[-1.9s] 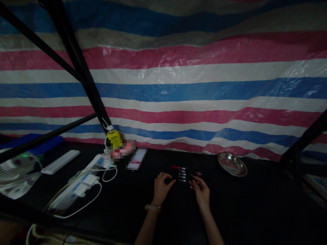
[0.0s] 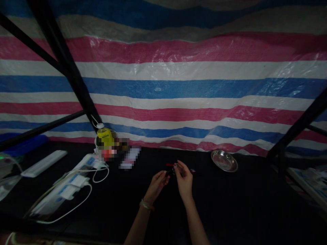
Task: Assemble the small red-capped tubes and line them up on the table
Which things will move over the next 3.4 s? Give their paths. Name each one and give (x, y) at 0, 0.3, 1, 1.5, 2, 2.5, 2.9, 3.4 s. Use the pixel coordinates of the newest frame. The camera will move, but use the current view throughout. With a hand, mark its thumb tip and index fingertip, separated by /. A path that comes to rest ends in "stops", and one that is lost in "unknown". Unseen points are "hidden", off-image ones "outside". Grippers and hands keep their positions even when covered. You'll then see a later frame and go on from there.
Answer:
black marker tube with white label: (171, 171) (170, 170) (172, 176) (172, 177) (177, 181) stops
left hand: (166, 173)/(168, 173) (165, 172)/(164, 172) (166, 173)/(165, 171) (165, 174)/(164, 172) (164, 174)/(164, 172) (166, 174)/(166, 173) (176, 180)/(178, 175) (188, 180)/(191, 172)
right hand: (176, 167)/(177, 161) (176, 167)/(179, 166) (177, 178)/(178, 174) (179, 180)/(178, 175) (189, 172)/(190, 169) (193, 176)/(196, 172) stops

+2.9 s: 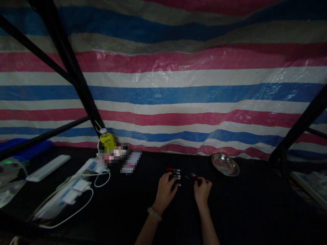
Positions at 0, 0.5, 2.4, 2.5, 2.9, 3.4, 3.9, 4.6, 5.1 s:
left hand: (176, 185)/(179, 179) (189, 185)/(192, 176) unknown
right hand: (197, 180)/(197, 178) (196, 180)/(195, 179) (205, 172)/(204, 172) (203, 172)/(202, 172) (199, 172)/(198, 173) (182, 176)/(182, 174) stops

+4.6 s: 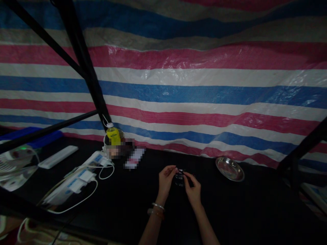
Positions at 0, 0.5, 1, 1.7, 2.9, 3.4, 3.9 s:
black marker tube with white label: hidden hidden hidden (179, 177) (172, 174) (171, 173) (175, 174)
left hand: (178, 169)/(177, 167) (178, 171)/(177, 169) (180, 173)/(180, 171) (165, 178)/(166, 172) (163, 176)/(163, 171) (161, 176)/(161, 170) (168, 177)/(170, 171)

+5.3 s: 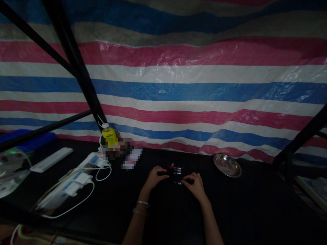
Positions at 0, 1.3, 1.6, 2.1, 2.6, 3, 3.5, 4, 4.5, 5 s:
left hand: (169, 176)/(167, 172) (167, 178)/(168, 174) (167, 178)/(167, 175) (169, 182)/(168, 176) (169, 180)/(168, 175) (174, 176)/(173, 173) (188, 181)/(189, 177) stops
right hand: (183, 180)/(183, 180) (185, 180)/(185, 178) (185, 179)/(186, 176) (186, 179)/(187, 177) (187, 178)/(189, 177) (189, 175)/(188, 174) (195, 177)/(196, 175) (193, 180)/(193, 179) (194, 177)/(193, 175) (194, 179)/(192, 176)

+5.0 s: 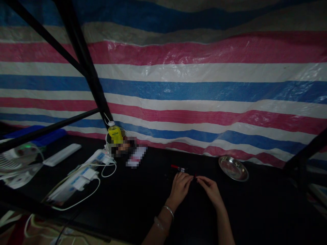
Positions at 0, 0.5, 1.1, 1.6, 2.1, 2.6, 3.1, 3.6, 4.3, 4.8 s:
left hand: (191, 180)/(195, 178) (194, 182)/(197, 177) (182, 181)/(183, 174) (185, 178)/(186, 178) (186, 174)/(189, 169) (188, 172)/(187, 171) (190, 175)/(189, 172) (180, 184)/(170, 168) (182, 186)/(179, 177) (180, 181)/(179, 173)
right hand: (198, 180)/(196, 177) (196, 178)/(194, 177) (197, 175)/(196, 176) (198, 175)/(197, 174) (197, 175)/(197, 174) (194, 177)/(192, 175) (193, 177)/(192, 174) (196, 175)/(195, 172) stops

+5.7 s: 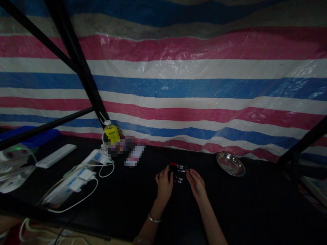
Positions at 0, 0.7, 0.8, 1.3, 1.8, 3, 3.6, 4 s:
black marker tube with white label: (179, 171) (175, 170) (174, 170) (173, 169) (175, 171) stops
left hand: (171, 173)/(170, 166) (168, 173)/(168, 167) (167, 172)/(167, 167) (165, 171)/(165, 166) (166, 172)/(167, 167) (170, 169)/(170, 167) stops
right hand: (190, 172)/(191, 170) (188, 173)/(188, 171) (187, 173)/(187, 171) (185, 174)/(184, 171) (184, 173)/(184, 170) (183, 171)/(183, 169) (181, 173)/(183, 172) (182, 174)/(181, 172)

